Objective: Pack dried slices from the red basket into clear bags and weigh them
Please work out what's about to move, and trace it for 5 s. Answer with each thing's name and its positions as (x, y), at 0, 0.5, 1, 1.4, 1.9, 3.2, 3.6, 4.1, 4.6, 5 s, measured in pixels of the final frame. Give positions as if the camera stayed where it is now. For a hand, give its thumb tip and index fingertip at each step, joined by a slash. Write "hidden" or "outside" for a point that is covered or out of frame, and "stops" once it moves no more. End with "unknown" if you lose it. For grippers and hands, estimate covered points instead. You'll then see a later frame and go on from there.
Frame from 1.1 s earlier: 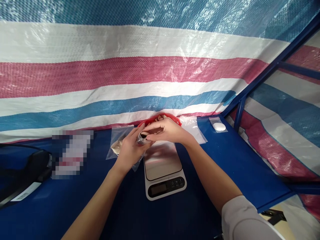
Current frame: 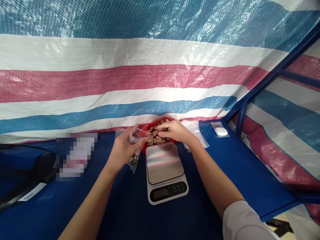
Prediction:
clear zip bag: (135, 149) (133, 150) (134, 149) (133, 149) (134, 149) (143, 151) (142, 151) (141, 149) stops
pinch of dried slices: hidden hidden hidden hidden (159, 137) (153, 137) (148, 140) hidden hidden hidden
left hand: (148, 137)/(139, 126) (147, 138)/(138, 127) (147, 138)/(140, 126) (147, 139)/(140, 127) (148, 140)/(141, 127) (159, 146)/(156, 131) (159, 147)/(155, 132) (155, 142)/(147, 125) stops
right hand: (159, 133)/(153, 132) (148, 141)/(146, 135) (153, 136)/(150, 131) (158, 140)/(158, 138) (160, 136)/(160, 138) (153, 138)/(151, 137) (148, 141)/(145, 142) (156, 133)/(152, 131) (157, 138)/(157, 136) (160, 135)/(158, 135)

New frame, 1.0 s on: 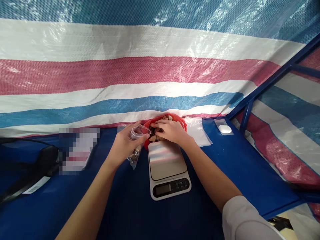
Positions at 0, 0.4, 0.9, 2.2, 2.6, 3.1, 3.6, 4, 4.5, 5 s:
clear zip bag: (136, 145) (136, 145) (136, 145) (145, 147) (145, 147) (143, 145) stops
pinch of dried slices: hidden hidden (161, 133) (156, 133) (150, 136) hidden hidden hidden hidden hidden
left hand: (149, 134)/(143, 122) (150, 135)/(142, 123) (151, 136)/(143, 123) (162, 142)/(159, 127) (161, 143)/(158, 128) (158, 138)/(150, 121) (155, 137)/(147, 121) (156, 137)/(148, 121) stops
right hand: (156, 132)/(152, 127) (161, 137)/(160, 135) (162, 132)/(162, 134) (156, 134)/(154, 133) (150, 137)/(147, 138) (159, 129)/(155, 127) (159, 135)/(159, 132) (163, 132)/(160, 131) (162, 130)/(159, 131) (161, 135)/(162, 136)

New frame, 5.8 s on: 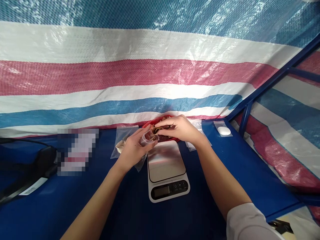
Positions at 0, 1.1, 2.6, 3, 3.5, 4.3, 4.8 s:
clear zip bag: (143, 147) (145, 150) (172, 146) (171, 152) (172, 154) (166, 150) (166, 150)
left hand: (158, 142)/(154, 125) (154, 139)/(151, 124) (180, 156)/(168, 130) (172, 161)/(171, 138) (164, 163)/(164, 147) (141, 163)/(141, 151) (142, 163)/(142, 151)
right hand: (158, 132)/(153, 130) (153, 137)/(150, 139) (178, 143)/(172, 139) (186, 146)/(180, 139) (186, 148)/(183, 145) (189, 155)/(185, 146) (189, 155)/(184, 146)

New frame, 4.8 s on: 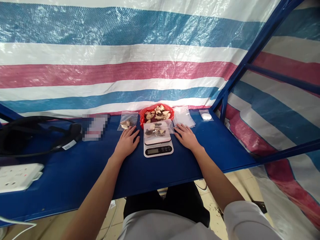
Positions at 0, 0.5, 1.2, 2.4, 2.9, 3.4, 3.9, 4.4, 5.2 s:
left hand: (139, 137)/(140, 131) (139, 133)/(140, 128) (152, 128)/(154, 124) (159, 112)/(158, 115) (155, 110)/(155, 115) (152, 116)/(151, 118) stops
right hand: (175, 133)/(173, 128) (176, 131)/(173, 127) (169, 126)/(169, 122) (168, 114)/(167, 113) (167, 112)/(166, 114) (167, 114)/(167, 118) (166, 116)/(165, 119) stops

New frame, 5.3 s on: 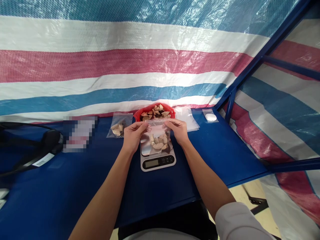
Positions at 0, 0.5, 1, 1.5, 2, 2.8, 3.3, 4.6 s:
left hand: (150, 124)/(147, 125) (148, 124)/(146, 125) (150, 124)/(148, 125) (151, 125)/(149, 125) (152, 126)/(151, 125) (153, 122)/(152, 121) (154, 123)/(153, 122) (157, 125)/(155, 125)
right hand: (165, 122)/(164, 124) (166, 122)/(164, 122) (164, 121)/(164, 122) (165, 121)/(164, 123) (163, 122)/(163, 123) (161, 119)/(161, 120) (160, 121)/(161, 122) (158, 124)/(158, 124)

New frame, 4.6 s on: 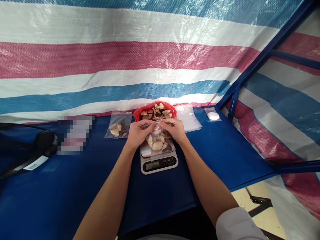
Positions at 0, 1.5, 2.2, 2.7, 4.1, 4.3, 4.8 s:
clear zip bag: (158, 138) (157, 138) (157, 136) (149, 136) (105, 125) (105, 126) (102, 124)
left hand: (158, 125)/(156, 124) (156, 123)/(154, 124) (152, 121)/(150, 125) (138, 118)/(140, 119) (106, 129)/(112, 124) (106, 129)/(111, 124) (112, 130)/(116, 124)
right hand: (159, 124)/(158, 123) (159, 122)/(159, 122) (165, 118)/(163, 119) (150, 128)/(149, 121) (115, 136)/(113, 132) (120, 134)/(115, 129) (122, 134)/(115, 131)

